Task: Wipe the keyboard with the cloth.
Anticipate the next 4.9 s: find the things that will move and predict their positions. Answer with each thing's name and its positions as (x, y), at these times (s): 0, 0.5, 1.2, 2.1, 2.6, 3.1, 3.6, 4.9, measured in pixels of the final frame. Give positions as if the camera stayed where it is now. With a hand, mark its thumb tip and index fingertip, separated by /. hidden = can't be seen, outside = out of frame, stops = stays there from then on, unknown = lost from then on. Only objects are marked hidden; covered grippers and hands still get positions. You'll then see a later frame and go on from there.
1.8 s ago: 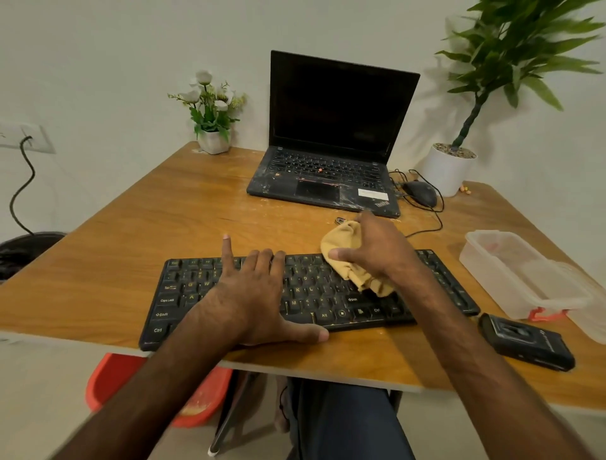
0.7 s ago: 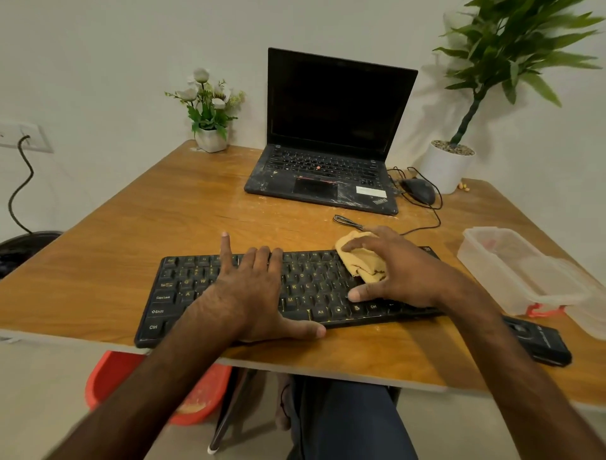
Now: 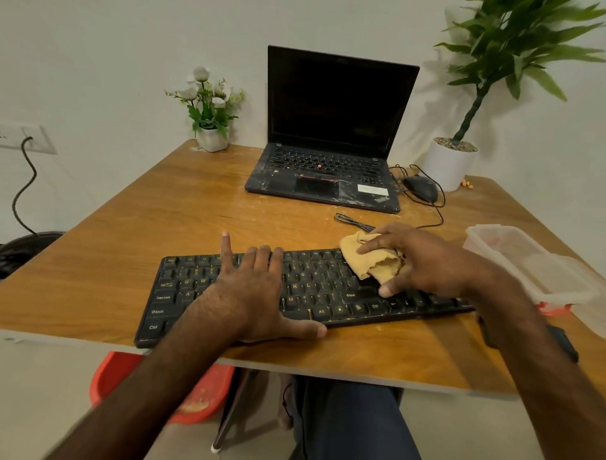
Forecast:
yellow cloth: (371, 257) (342, 266) (335, 293) (337, 276) (332, 287) (325, 299) (327, 296) (351, 245)
left hand: (320, 329)/(279, 245) (320, 330)/(279, 245) (321, 329)/(278, 244) (317, 343)/(287, 244) (319, 342)/(288, 244) (324, 341)/(289, 242) (307, 342)/(275, 245) (309, 341)/(275, 244)
right hand: (377, 291)/(356, 252) (360, 275)/(326, 250) (358, 305)/(312, 286) (353, 279)/(319, 258) (347, 297)/(309, 268) (339, 311)/(296, 282) (333, 312)/(292, 273) (365, 260)/(337, 230)

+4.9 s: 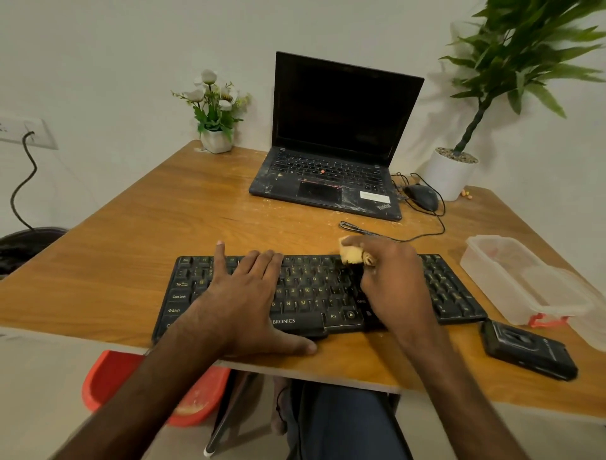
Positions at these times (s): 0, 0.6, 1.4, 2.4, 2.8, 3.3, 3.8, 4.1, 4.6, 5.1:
yellow cloth: (355, 252) (350, 254) (285, 264) (313, 281) (330, 267) (332, 264) (324, 266) (273, 298) (277, 303) (297, 308)
left hand: (312, 346)/(280, 249) (262, 339)/(237, 230) (264, 342)/(235, 236) (264, 340)/(237, 239) (265, 342)/(237, 242) stops
right hand: (369, 267)/(342, 237) (361, 269)/(334, 236) (288, 275)/(270, 243) (325, 300)/(286, 272) (346, 281)/(317, 251) (354, 280)/(323, 251) (342, 277)/(316, 246) (297, 314)/(256, 287) (302, 317)/(259, 301) (326, 327)/(283, 305)

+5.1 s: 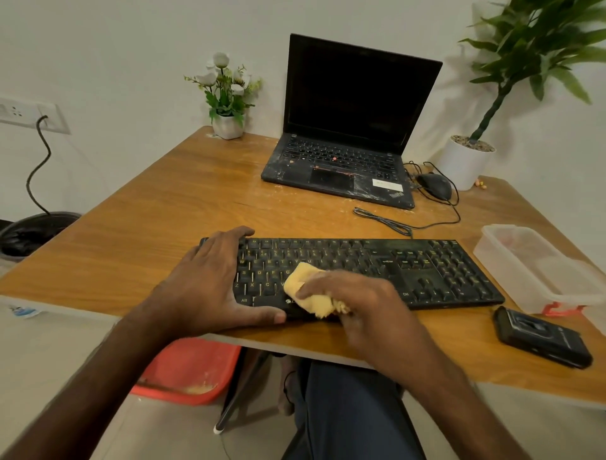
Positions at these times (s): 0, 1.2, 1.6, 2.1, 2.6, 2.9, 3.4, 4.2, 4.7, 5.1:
yellow cloth: (312, 290) (334, 253) (255, 292) (286, 279) (297, 244) (228, 258) (265, 233) (284, 221) (324, 249) (314, 244)
left hand: (283, 320)/(255, 227) (250, 328)/(238, 228) (251, 327)/(235, 227) (254, 329)/(237, 228) (230, 340)/(220, 217) (228, 340)/(216, 216) (230, 341)/(212, 210) (228, 344)/(206, 211) (226, 344)/(211, 221) (230, 337)/(220, 226)
right hand: (341, 310)/(299, 287) (357, 265)/(329, 239) (269, 297)/(237, 269) (279, 298)/(256, 263) (298, 252)/(295, 225) (234, 258)/(218, 236) (249, 238)/(248, 216) (301, 228)/(283, 198) (352, 232)/(337, 214) (301, 261)/(286, 233)

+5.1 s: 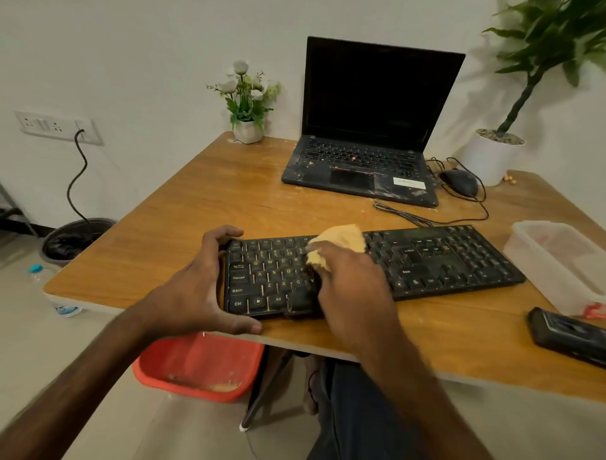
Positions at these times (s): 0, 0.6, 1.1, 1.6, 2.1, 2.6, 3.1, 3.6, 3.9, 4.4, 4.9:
yellow cloth: (337, 244) (372, 248) (324, 254) (285, 264) (335, 251) (338, 251) (305, 239) (250, 240) (249, 240) (246, 240) (253, 296)
left hand: (258, 335)/(245, 228) (260, 330)/(246, 231) (260, 329)/(246, 233) (260, 331)/(245, 233) (262, 329)/(245, 232) (263, 330)/(245, 234) (264, 333)/(245, 234) (260, 335)/(236, 222) (261, 336)/(237, 220) (260, 334)/(228, 208) (259, 329)/(234, 215)
right hand: (325, 261)/(309, 234) (386, 219)/(369, 212) (322, 280)/(323, 250) (286, 306)/(267, 277) (342, 249)/(324, 228) (352, 254)/(337, 216) (314, 237)/(305, 205) (257, 250)/(245, 230) (270, 248)/(267, 219) (248, 252)/(229, 238) (258, 324)/(235, 305)

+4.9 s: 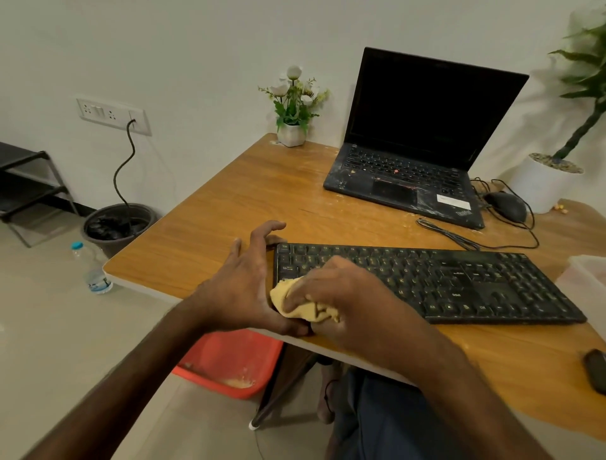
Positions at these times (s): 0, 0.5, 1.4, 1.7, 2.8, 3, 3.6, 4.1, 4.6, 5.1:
yellow cloth: (302, 301) (357, 244) (289, 281) (347, 294) (309, 270) (303, 267) (333, 256) (398, 258) (306, 286) (341, 283)
left hand: (307, 334)/(287, 218) (305, 337)/(296, 231) (306, 330)/(291, 239) (306, 331)/(288, 243) stops
right hand: (304, 329)/(284, 308) (364, 250)/(347, 231) (294, 295)/(271, 267) (356, 341)/(340, 306) unknown

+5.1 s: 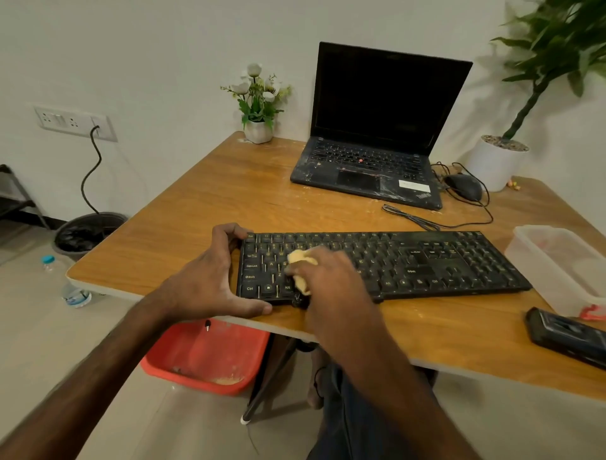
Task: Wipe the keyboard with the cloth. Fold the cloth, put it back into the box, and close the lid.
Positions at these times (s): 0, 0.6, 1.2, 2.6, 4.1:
yellow cloth: (301, 267) (335, 235) (345, 263) (568, 269) (522, 261)
left hand: (269, 313)/(250, 235) (270, 311)/(253, 232) (293, 267)/(255, 204) (587, 239)/(504, 223) (527, 220)/(536, 243)
right hand: (305, 289)/(279, 251) (335, 247)/(327, 225) (382, 231)/(347, 224) (599, 272)/(586, 244) (520, 256)/(550, 240)

